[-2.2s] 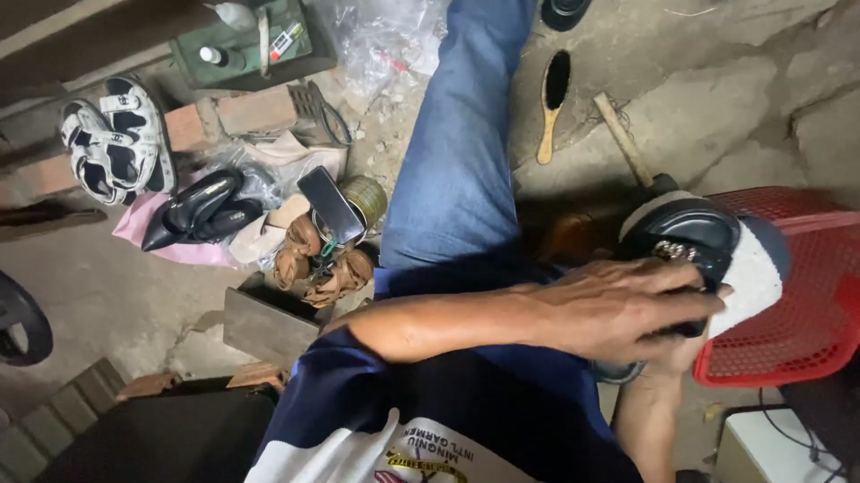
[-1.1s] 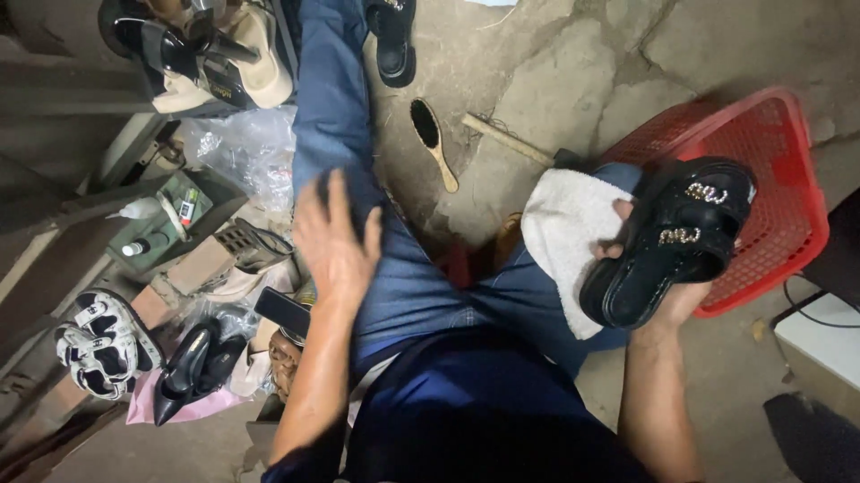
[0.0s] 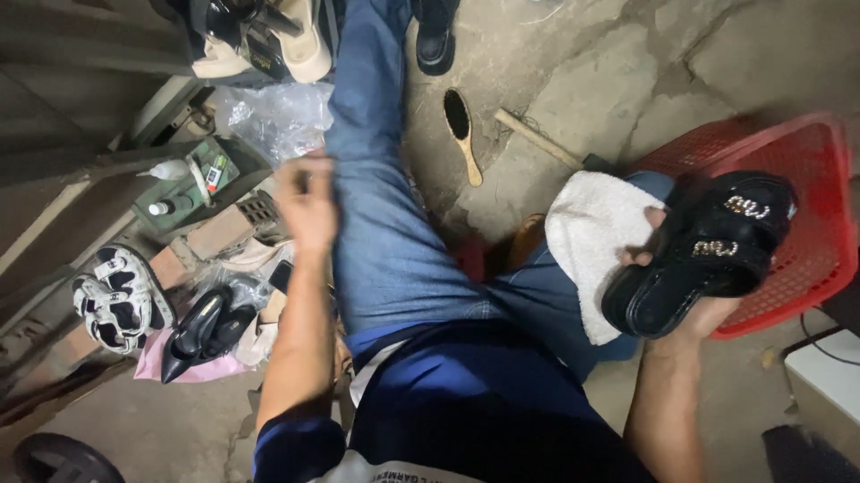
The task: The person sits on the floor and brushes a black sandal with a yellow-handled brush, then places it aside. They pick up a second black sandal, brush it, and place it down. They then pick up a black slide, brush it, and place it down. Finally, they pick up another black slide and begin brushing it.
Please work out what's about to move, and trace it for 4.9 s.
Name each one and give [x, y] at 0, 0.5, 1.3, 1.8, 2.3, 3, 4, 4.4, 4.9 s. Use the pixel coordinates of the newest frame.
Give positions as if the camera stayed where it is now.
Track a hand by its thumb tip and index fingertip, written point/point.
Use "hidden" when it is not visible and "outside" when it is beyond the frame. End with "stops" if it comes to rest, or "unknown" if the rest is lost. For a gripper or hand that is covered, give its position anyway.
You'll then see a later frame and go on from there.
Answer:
black slide sandal with metal logos: [701, 255] [699, 254] [699, 256] [696, 254] [696, 253] [695, 252] [701, 236] [698, 261] [705, 244]
yellow-handled shoe brush: [461, 129] [461, 129] [461, 129] [461, 129] [461, 129] [461, 129] [453, 134] [466, 114] [526, 241]
left hand: [324, 162]/[326, 167] [251, 279]/[259, 298] [309, 277]/[260, 292] [316, 281]/[266, 289] [323, 280]/[271, 288] [340, 175]/[342, 177] [465, 145]/[440, 144] [469, 135]/[457, 131] [526, 279]/[526, 216]
right hand: [759, 263]/[692, 200] [736, 262]/[684, 210] [739, 261]/[690, 200] [734, 248]/[683, 204] [739, 247]/[691, 213] [731, 245]/[689, 204] [752, 232]/[679, 186] [757, 259]/[678, 211] [768, 263]/[701, 208]

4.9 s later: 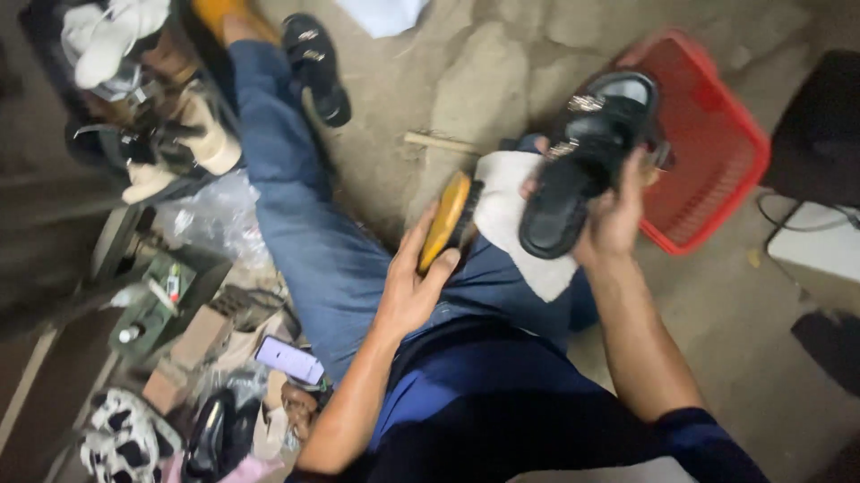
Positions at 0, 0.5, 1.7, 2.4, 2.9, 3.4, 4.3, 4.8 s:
black slide sandal with metal logos: [586, 161] [574, 153] [525, 158] [503, 169] [595, 148] [573, 158] [562, 159] [577, 172]
yellow-handled shoe brush: [449, 220] [529, 206] [499, 199] [485, 204] [434, 221] [525, 195] [531, 184] [438, 218]
left hand: [456, 251]/[436, 198] [522, 247]/[517, 199] [495, 235]/[490, 200] [490, 239]/[482, 211] [425, 250]/[425, 216] [511, 239]/[505, 257] [518, 228]/[507, 240] [433, 253]/[429, 246]
right hand: [636, 154]/[572, 134] [599, 165]/[567, 143] [538, 195]/[545, 175] [520, 197]/[527, 174] [648, 136]/[560, 123] [623, 172]/[572, 148] [629, 162]/[596, 148] [600, 135]/[552, 153]

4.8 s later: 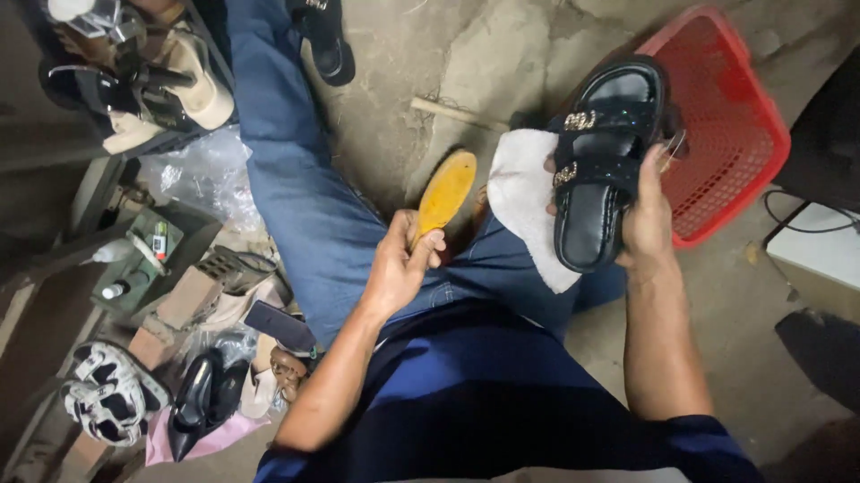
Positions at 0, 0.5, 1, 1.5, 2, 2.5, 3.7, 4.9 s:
black slide sandal with metal logos: [605, 161] [594, 172] [602, 203] [589, 225] [576, 212] [556, 102] [555, 141] [546, 157]
yellow-handled shoe brush: [445, 196] [208, 222] [466, 139] [530, 153] [493, 158] [466, 201] [527, 112] [489, 87]
left hand: [437, 233]/[433, 225] [234, 240]/[259, 250] [462, 177]/[443, 136] [516, 178]/[517, 128] [483, 186]/[477, 141] [469, 233]/[447, 178] [522, 149]/[522, 120] [487, 128]/[480, 69]
right hand: [640, 124]/[577, 138] [655, 148]/[561, 153] [649, 161]/[570, 173] [609, 173]/[572, 185] [614, 269]/[650, 205] [539, 182]/[609, 133] [547, 197]/[587, 149] [553, 215]/[592, 164]

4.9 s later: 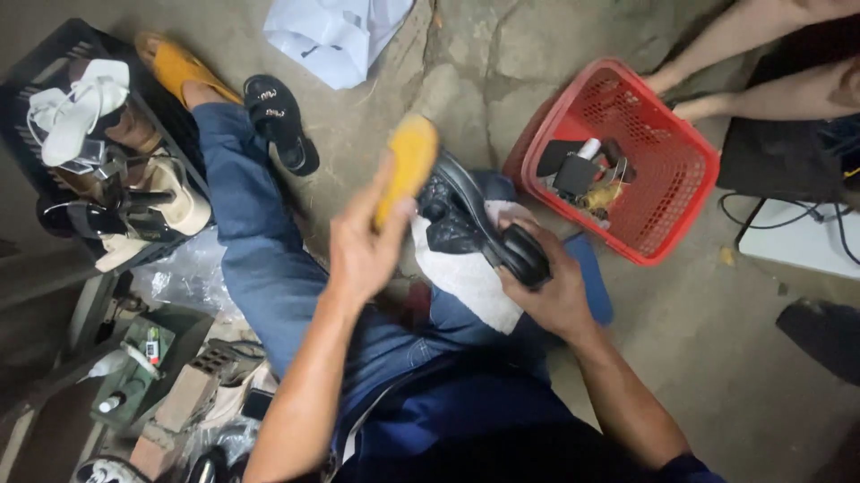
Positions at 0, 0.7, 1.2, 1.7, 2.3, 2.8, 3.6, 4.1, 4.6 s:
black slide sandal with metal logos: [473, 215] [501, 225] [502, 221] [491, 212] [474, 203] [466, 177] [493, 237] [508, 237] [503, 249]
yellow-handled shoe brush: [406, 169] [418, 169] [439, 218] [449, 211] [466, 237] [491, 280] [431, 189] [433, 210] [416, 227]
left hand: [413, 202]/[395, 157] [417, 194]/[407, 178] [440, 245]/[426, 213] [452, 240]/[442, 214] [456, 267]/[452, 240] [485, 312]/[476, 276] [430, 221]/[418, 190] [430, 237]/[423, 208] [403, 248]/[403, 229]
right hand: [492, 263]/[513, 213] [544, 250]/[542, 217] [545, 241]/[543, 217] [517, 244]/[513, 243] [507, 235]/[502, 222] [501, 221]/[484, 215] [537, 269]/[517, 267] [555, 249]/[538, 253] [545, 285]/[550, 247]

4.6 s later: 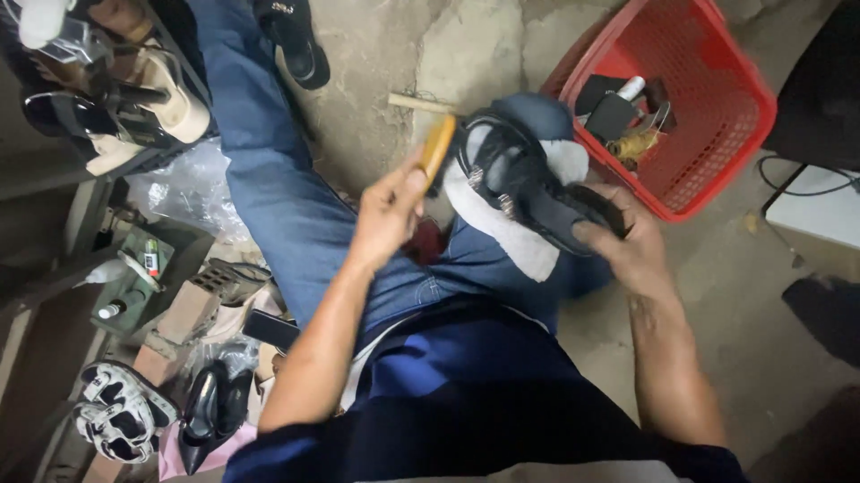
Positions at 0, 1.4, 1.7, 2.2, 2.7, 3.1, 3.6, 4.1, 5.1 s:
black slide sandal with metal logos: [531, 185] [470, 127] [486, 138] [504, 147] [515, 145] [528, 134] [523, 130] [493, 99] [539, 62]
yellow-handled shoe brush: [437, 153] [512, 210] [480, 161] [495, 157] [464, 95] [511, 199] [503, 180] [478, 188] [510, 160]
left hand: [421, 175]/[421, 155] [503, 247]/[498, 202] [460, 203]/[457, 181] [484, 197]/[479, 154] [470, 133]/[460, 81] [497, 227]/[498, 182] [485, 216]/[485, 177] [472, 229]/[460, 175] [491, 210]/[484, 161]
right hand: [572, 228]/[583, 187] [498, 181]/[528, 159] [503, 193]/[540, 166] [518, 207]/[563, 174] [521, 217]/[569, 168] [562, 188]/[563, 164] [557, 204]/[557, 169] [553, 199]/[512, 121] [550, 123]/[548, 112]

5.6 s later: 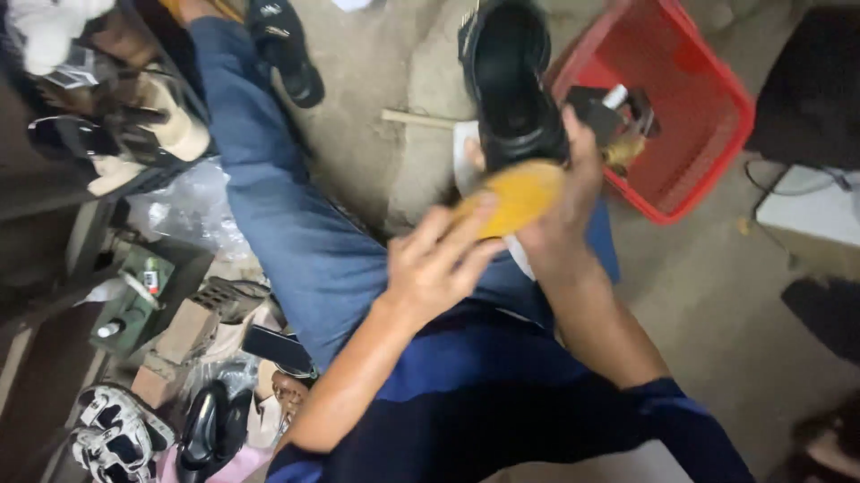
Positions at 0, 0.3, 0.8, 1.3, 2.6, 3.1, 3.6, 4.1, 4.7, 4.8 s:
black slide sandal with metal logos: [513, 87] [512, 99] [516, 131] [526, 126] [509, 147] [508, 176] [567, 187] [534, 181] [531, 154] [549, 161]
yellow-handled shoe brush: [511, 201] [501, 200] [540, 199] [558, 204] [479, 184] [469, 104] [524, 173] [512, 151] [478, 138] [491, 134]
left hand: [506, 239]/[501, 205] [493, 234]/[485, 197] [526, 236]/[528, 202] [538, 242]/[540, 205] [468, 222]/[463, 180] [462, 139]/[454, 102] [512, 208]/[510, 162] [504, 184]/[493, 140] [460, 193]/[444, 140] [475, 194]/[465, 151]
right hand: [572, 116]/[538, 111] [569, 134]/[544, 132] [601, 168]/[563, 175] [623, 163]/[569, 152] [489, 265]/[543, 172] [521, 265]/[542, 205] [540, 187]/[563, 141] [525, 167]/[529, 139] [512, 157]/[527, 117] [542, 179]/[563, 132]

